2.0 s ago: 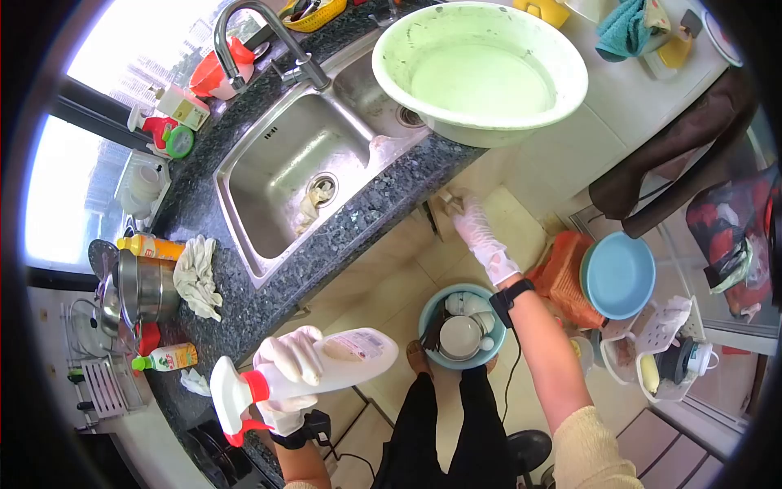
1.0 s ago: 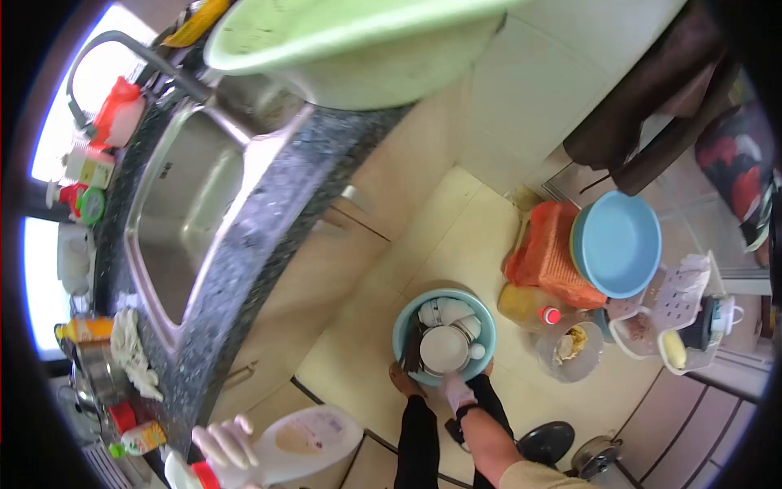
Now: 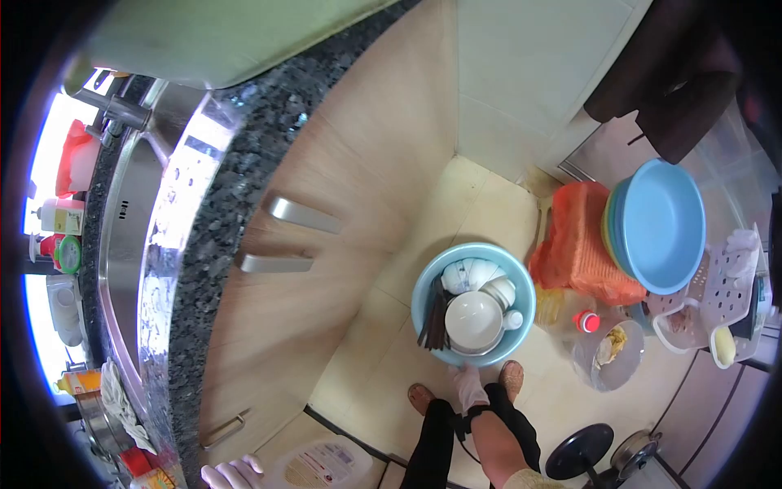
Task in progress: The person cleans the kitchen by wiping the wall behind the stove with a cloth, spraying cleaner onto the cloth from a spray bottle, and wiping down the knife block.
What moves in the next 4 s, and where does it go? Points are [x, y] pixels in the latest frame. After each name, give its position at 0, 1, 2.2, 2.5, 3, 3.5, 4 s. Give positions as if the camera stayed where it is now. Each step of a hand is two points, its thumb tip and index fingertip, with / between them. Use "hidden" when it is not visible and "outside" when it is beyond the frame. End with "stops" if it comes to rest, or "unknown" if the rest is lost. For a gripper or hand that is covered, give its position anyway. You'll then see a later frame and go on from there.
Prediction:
light blue basin of dishes: [473, 304] [333, 420] hidden hidden hidden hidden hidden
right hand: [466, 359]/[459, 357] outside unknown

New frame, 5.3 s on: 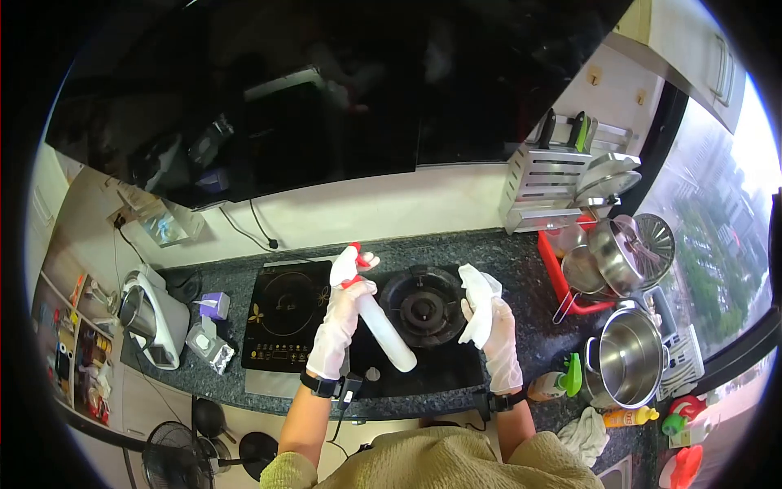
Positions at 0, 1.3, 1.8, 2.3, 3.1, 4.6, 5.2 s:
white spray bottle with red trigger: [373, 315] [468, 248] [478, 279] [461, 353] [434, 401] [469, 264] [479, 252]
small white wiping cloth: [478, 303] [513, 357] [522, 343] [521, 348] [518, 355] stops
left hand: [371, 287]/[359, 249] [464, 218]/[451, 199] [473, 263]/[476, 247] [458, 351]/[472, 337] [441, 409]/[453, 403] [454, 218]/[445, 217] [468, 215]/[459, 211]
right hand: [496, 300]/[482, 282] [524, 349]/[519, 350] [506, 356]/[522, 345] [473, 339]/[490, 313] [453, 409]/[466, 397] [510, 393]/[510, 391] [504, 379]/[504, 378]

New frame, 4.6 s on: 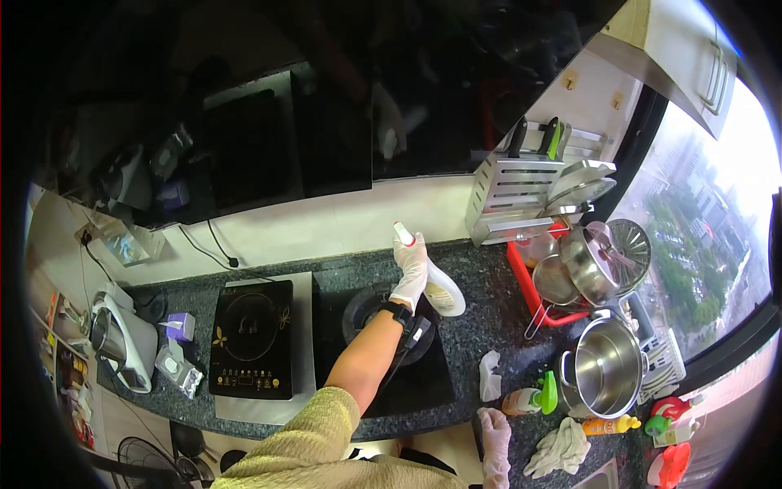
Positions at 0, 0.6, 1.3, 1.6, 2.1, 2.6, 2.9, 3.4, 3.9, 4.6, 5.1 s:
white spray bottle with red trigger: [434, 281] [444, 268] [351, 282] [290, 372] [253, 448] hidden hidden hidden hidden [195, 421] [197, 422]
small white wiping cloth: [490, 375] [490, 375] [488, 361] [479, 346] [416, 238] [354, 227] [438, 202] [418, 216] [378, 238] [325, 228] [304, 245]
left hand: [417, 233]/[407, 233] [432, 230]/[423, 226] [323, 252]/[304, 233] [270, 354]/[254, 325] [235, 446]/[216, 423] [218, 423]/[205, 412] [221, 413]/[210, 402] [233, 404]/[222, 393] [237, 398]/[226, 388] [217, 410]/[209, 399] [201, 418]/[196, 406]
right hand: [483, 413]/[483, 411] [476, 399]/[476, 397] [476, 372]/[484, 359] [480, 335]/[480, 331] [427, 230]/[423, 229] [350, 228]/[347, 228] [424, 193]/[430, 187] [410, 220]/[407, 216] [381, 242]/[380, 240] [328, 230]/[321, 226] [305, 245]/[297, 240]

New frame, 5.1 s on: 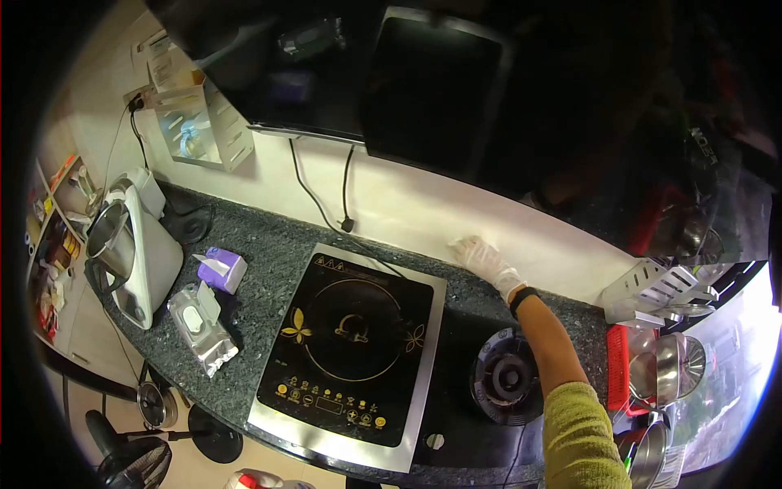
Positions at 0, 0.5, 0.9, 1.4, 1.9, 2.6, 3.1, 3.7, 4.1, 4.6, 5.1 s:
white spray bottle with red trigger: [263, 483] [264, 308] [313, 239] [262, 227] [182, 293] [152, 301] [152, 299] [212, 290] [204, 318] [168, 292] [144, 279]
small white wiping cloth: [462, 249] [442, 221] [491, 213] [449, 192] [460, 191] [365, 204] [443, 241] [506, 256] [510, 238] [505, 269] [358, 217]
left hand: [277, 483]/[256, 449] [288, 322]/[297, 304] [376, 229]/[384, 209] [292, 222]/[301, 202] [197, 296]/[206, 265] [166, 308]/[168, 276] [162, 310]/[167, 271] [213, 290]/[214, 254] [199, 317]/[200, 275] [170, 300]/[178, 264] [154, 289]/[160, 259]
right hand: [463, 249]/[455, 239] [446, 230]/[433, 219] [490, 226]/[478, 210] [438, 206]/[433, 189] [440, 207]/[435, 188] [376, 212]/[358, 196] [457, 243]/[444, 230] [505, 258]/[502, 250] [504, 244]/[506, 233] [494, 267]/[499, 262] [363, 209]/[361, 205]

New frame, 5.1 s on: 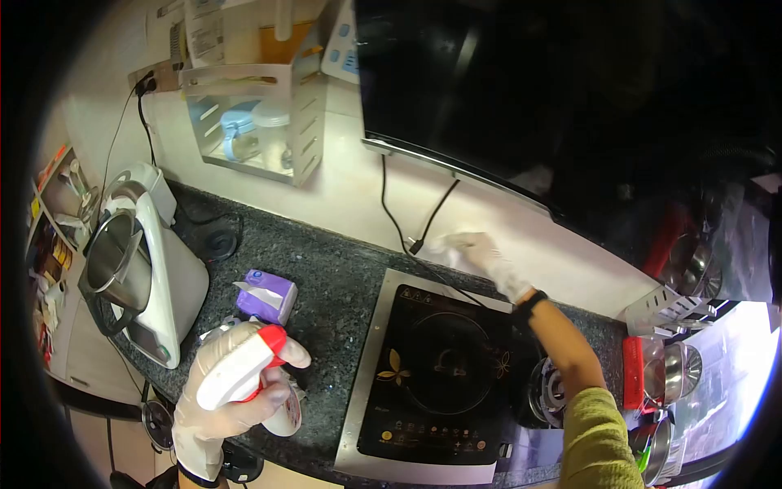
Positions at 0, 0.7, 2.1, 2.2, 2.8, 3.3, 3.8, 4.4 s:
white spray bottle with red trigger: [257, 385] [200, 375] [300, 312] [320, 298] [298, 303] [272, 324] [258, 325] [263, 330]
small white wiping cloth: [447, 247] [485, 249] [407, 237] [401, 235] [361, 192] [332, 151] [336, 172] [418, 195]
left hand: [281, 395]/[284, 351] [229, 390]/[231, 346] [322, 254]/[330, 228] [342, 243]/[347, 225] [318, 264]/[322, 234] [295, 291]/[301, 259] [280, 300]/[289, 267] [288, 310]/[298, 281]
right hand: [455, 240]/[448, 234] [482, 260]/[481, 251] [407, 236]/[412, 233] [406, 233]/[408, 232] [363, 207]/[374, 200] [334, 158]/[343, 158] [338, 181]/[346, 181] [430, 188]/[432, 185]

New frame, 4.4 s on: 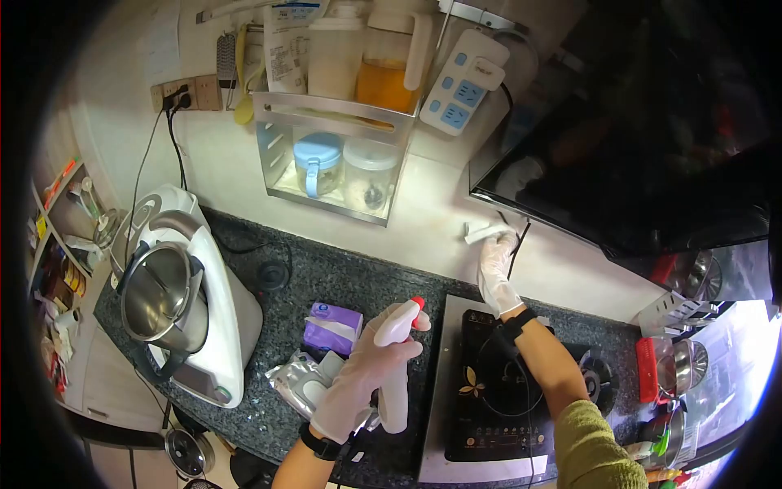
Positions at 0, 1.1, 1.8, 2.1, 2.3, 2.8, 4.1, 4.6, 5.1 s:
white spray bottle with red trigger: [393, 370] [388, 379] [390, 376] [405, 379] [420, 376] [443, 380] [419, 379] [418, 372] [439, 384]
small white wiping cloth: [484, 231] [421, 203] [427, 248] [449, 273] [509, 290] [545, 320] [469, 272] [492, 285] [515, 294]
left hand: [419, 349]/[425, 323] [418, 357]/[422, 319] [413, 361]/[417, 317] [429, 362]/[436, 323] [445, 358]/[450, 318] [462, 360]/[467, 324] [437, 365]/[437, 330] [434, 361]/[434, 324] [452, 372]/[453, 339]
right hand: [495, 226]/[494, 222] [414, 217]/[426, 197] [427, 242]/[426, 249] [464, 282]/[470, 278] [513, 296]/[508, 280] [555, 306]/[558, 301] [468, 262]/[464, 266] [504, 294]/[495, 294] [510, 295]/[512, 300]

